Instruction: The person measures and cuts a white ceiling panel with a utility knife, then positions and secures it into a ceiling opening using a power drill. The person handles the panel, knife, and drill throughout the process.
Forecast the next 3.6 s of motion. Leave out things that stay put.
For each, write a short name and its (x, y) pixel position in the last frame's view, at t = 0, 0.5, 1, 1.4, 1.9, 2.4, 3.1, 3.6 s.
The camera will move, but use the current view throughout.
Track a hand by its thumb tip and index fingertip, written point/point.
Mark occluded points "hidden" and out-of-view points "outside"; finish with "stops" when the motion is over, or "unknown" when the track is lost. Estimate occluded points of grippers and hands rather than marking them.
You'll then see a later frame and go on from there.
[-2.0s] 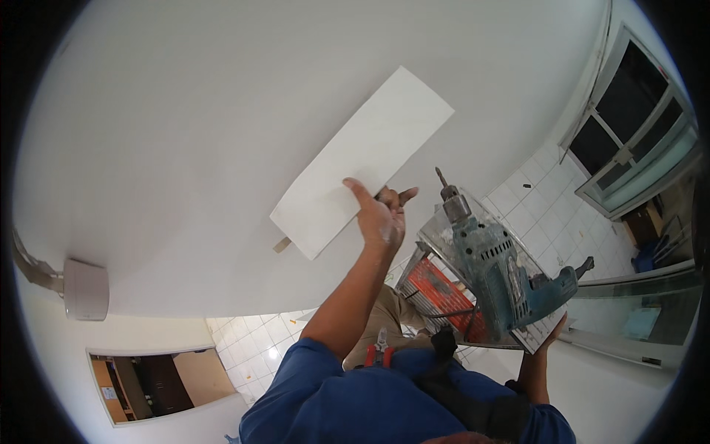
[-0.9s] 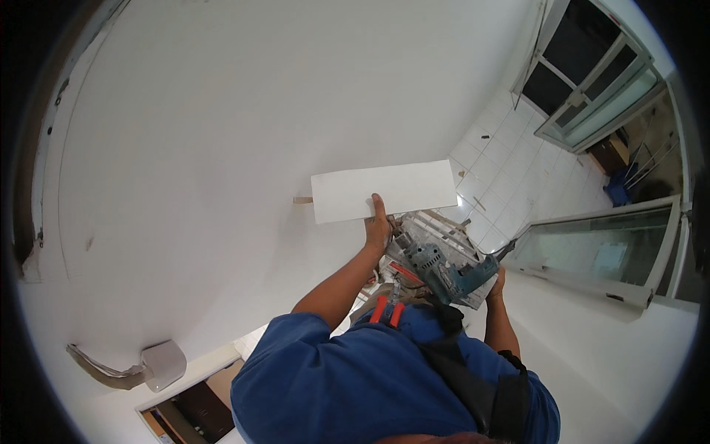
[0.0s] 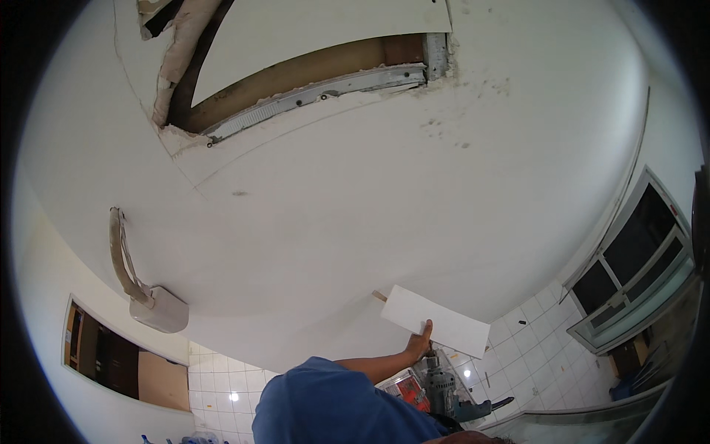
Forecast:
white drywall panel: (435, 321) (433, 319) (436, 321) (433, 320) (420, 303) (356, 213) (336, 102) (343, 92)
orange and black utility knife: hidden hidden hidden hidden (579, 356) (521, 277) (475, 133) (474, 127)
left hand: (431, 321)/(432, 330) (427, 319)/(430, 329) (431, 321)/(433, 336) (431, 326)/(433, 334) (425, 317)/(424, 323) (370, 217)/(382, 225) (322, 104)/(345, 132) (359, 106)/(353, 144)
right hand: (485, 428)/(481, 430) (482, 431)/(480, 432) outside outside (595, 363)/(587, 362) (527, 261)/(519, 255) (456, 111)/(464, 111) (454, 107)/(461, 107)

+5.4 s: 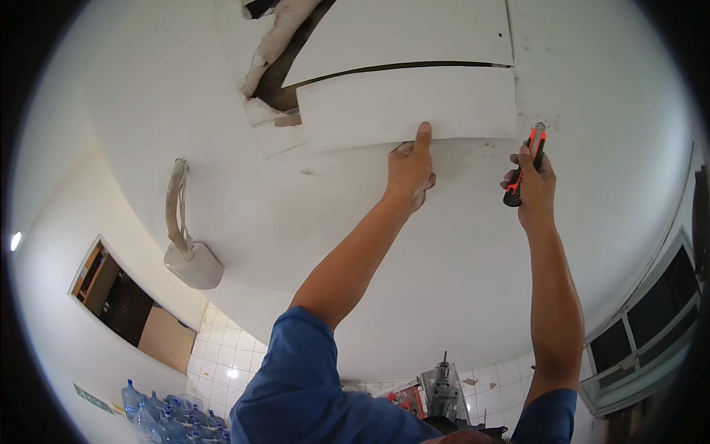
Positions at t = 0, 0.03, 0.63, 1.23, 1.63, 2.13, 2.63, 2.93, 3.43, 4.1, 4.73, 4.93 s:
white drywall panel: (408, 105) (411, 106) (388, 120) (433, 144) (420, 102) (410, 103) (408, 96) (406, 93) (409, 98) (408, 98) (409, 93) (408, 90)
orange and black utility knife: (526, 164) (528, 166) (558, 177) (553, 164) (533, 133) (536, 124) (539, 138) (535, 177) (530, 199) (514, 187) (436, 131) (423, 125)
left hand: (425, 122)/(425, 155) (425, 124)/(422, 157) (407, 157)/(388, 192) (429, 136)/(400, 111) (423, 76)/(387, 65) (445, 148)/(430, 94) (440, 139)/(423, 87) (434, 137)/(417, 89) (444, 137)/(438, 102) (443, 138)/(439, 107) (438, 127)/(416, 117) (423, 103)/(415, 110)
right hand: (525, 145)/(522, 149) (525, 147)/(521, 150) (548, 160)/(546, 158) (530, 156)/(541, 157) (512, 116)/(519, 127) (510, 110)/(520, 120) (535, 117)/(532, 127) (538, 165)/(534, 163) (529, 211)/(537, 186) (514, 210)/(518, 181) (458, 151)/(445, 132) (444, 144)/(423, 139)

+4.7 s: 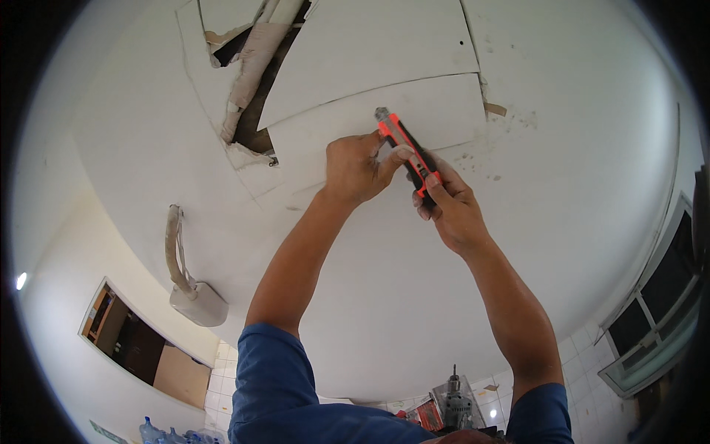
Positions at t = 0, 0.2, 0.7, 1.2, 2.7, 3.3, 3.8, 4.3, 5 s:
white drywall panel: (377, 122) (375, 120) (375, 121) (381, 120) (384, 127) (375, 133) (378, 154) (375, 186) (373, 125)
orange and black utility knife: (408, 155) (394, 152) (385, 147) (375, 133) (506, 112) (486, 126) (501, 158) (501, 178) (507, 126)
left hand: (410, 152)/(388, 145) (390, 131)/(386, 139) (381, 127)/(384, 133) (372, 119)/(376, 113) (420, 160)/(400, 109) (405, 175)/(374, 102) (401, 202)/(371, 126) (391, 229)/(368, 155) (375, 171)/(351, 105)
right hand: (432, 173)/(419, 155) (416, 168)/(397, 165) (406, 161)/(392, 173) (392, 138)/(388, 163) (492, 125)/(498, 130) (465, 140)/(472, 141) (474, 165)/(475, 171) (466, 183)/(475, 186) (470, 132)/(479, 137)

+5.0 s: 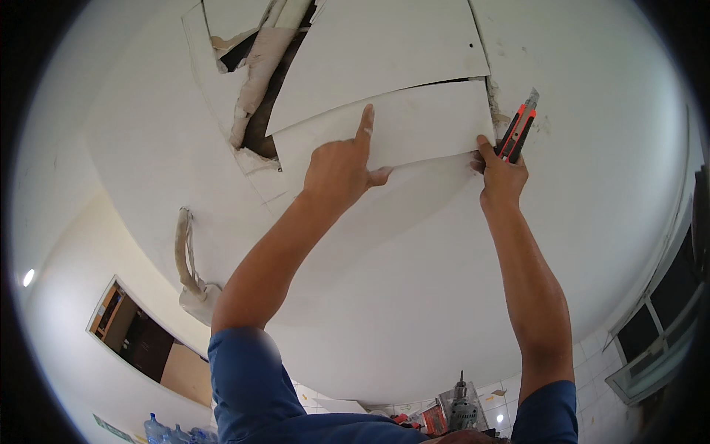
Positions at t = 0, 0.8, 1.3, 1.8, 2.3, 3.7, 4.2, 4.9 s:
orange and black utility knife: (517, 131) (525, 128) (526, 133) (524, 129) (364, 162) (396, 138) (463, 127) (519, 120)
left hand: (385, 177)/(360, 110) (390, 168)/(391, 156) (391, 178)/(392, 157) (390, 177)/(393, 153) (384, 180)/(382, 180) (384, 174)/(376, 167) stops
right hand: (480, 138)/(489, 143) (488, 135)/(499, 140) (491, 139)/(500, 144) (507, 133)/(507, 143) (391, 174)/(367, 151) (443, 139)/(407, 125) (494, 137)/(465, 113) (544, 135)/(520, 112)

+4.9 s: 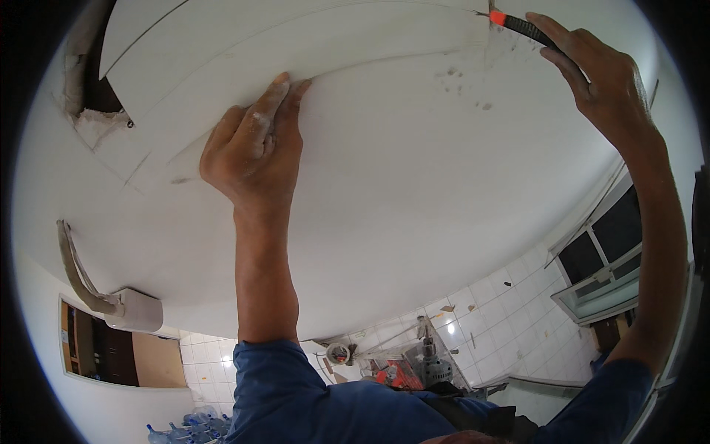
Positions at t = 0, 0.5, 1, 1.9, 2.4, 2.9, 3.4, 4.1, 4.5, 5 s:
white drywall panel: (288, 39) (282, 26) (289, 32) (436, 215) (471, 255) (489, 273) (484, 280) (526, 252) (483, 286) (454, 282)
orange and black utility knife: (524, 29) (566, 39) (504, 11) (566, 105) (528, 274) (544, 294) (535, 284) (548, 287) (471, 343) (453, 336)
left hand: (297, 87)/(283, 79) (304, 91)/(287, 85) (298, 97)/(283, 90) (424, 229)/(377, 229) (463, 248)/(450, 268) (487, 282)/(437, 267) (488, 273)/(450, 262) (494, 217)/(487, 231) (523, 257)/(484, 262) (483, 248)/(456, 253)
right hand: (554, 58)/(532, 19) (551, 59)/(555, 49) (476, 29)/(489, 36) (549, 127)/(551, 109) (497, 286)/(495, 268) (504, 310)/(504, 276) (506, 303)/(496, 272) (511, 280)/(520, 268) (448, 327)/(470, 321) (421, 335)/(449, 319)

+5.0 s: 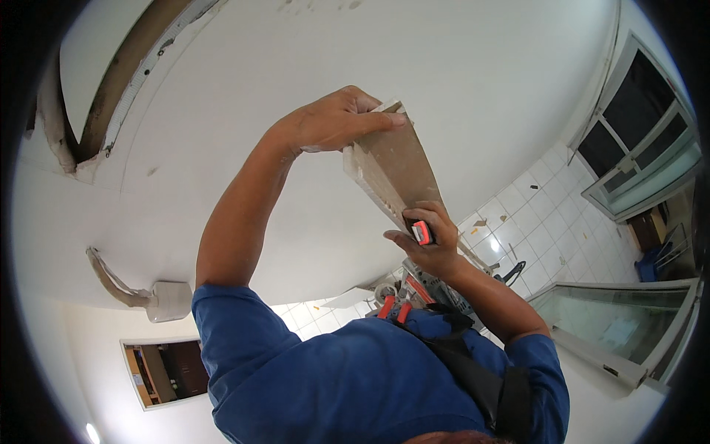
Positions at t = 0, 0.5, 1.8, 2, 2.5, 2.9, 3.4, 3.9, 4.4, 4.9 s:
white drywall panel: (394, 172) (400, 178) (396, 191) (389, 197) (382, 197) (381, 196) (379, 194) (376, 201) (382, 194) (457, 165)
orange and black utility knife: (422, 232) (420, 202) (416, 217) (422, 224) (443, 242) (431, 232) (440, 237) (448, 247) (471, 214) (480, 183)
left hand: (398, 127)/(383, 143) (409, 130)/(393, 154) (398, 159)/(375, 156) (375, 178)/(375, 162) (354, 185)/(360, 166) (350, 182)/(352, 164) (349, 186)/(352, 169) (343, 188)/(349, 173) (355, 185)/(364, 167) (355, 191)/(375, 159)
right hand: (389, 237)/(408, 213) (411, 210)/(414, 192) (413, 226)/(421, 211) (421, 236)/(426, 221) (446, 251)/(451, 242) (430, 242)/(434, 230) (440, 248)/(444, 240) (456, 254)/(457, 247) (452, 229)/(459, 210) (460, 187)/(464, 182)

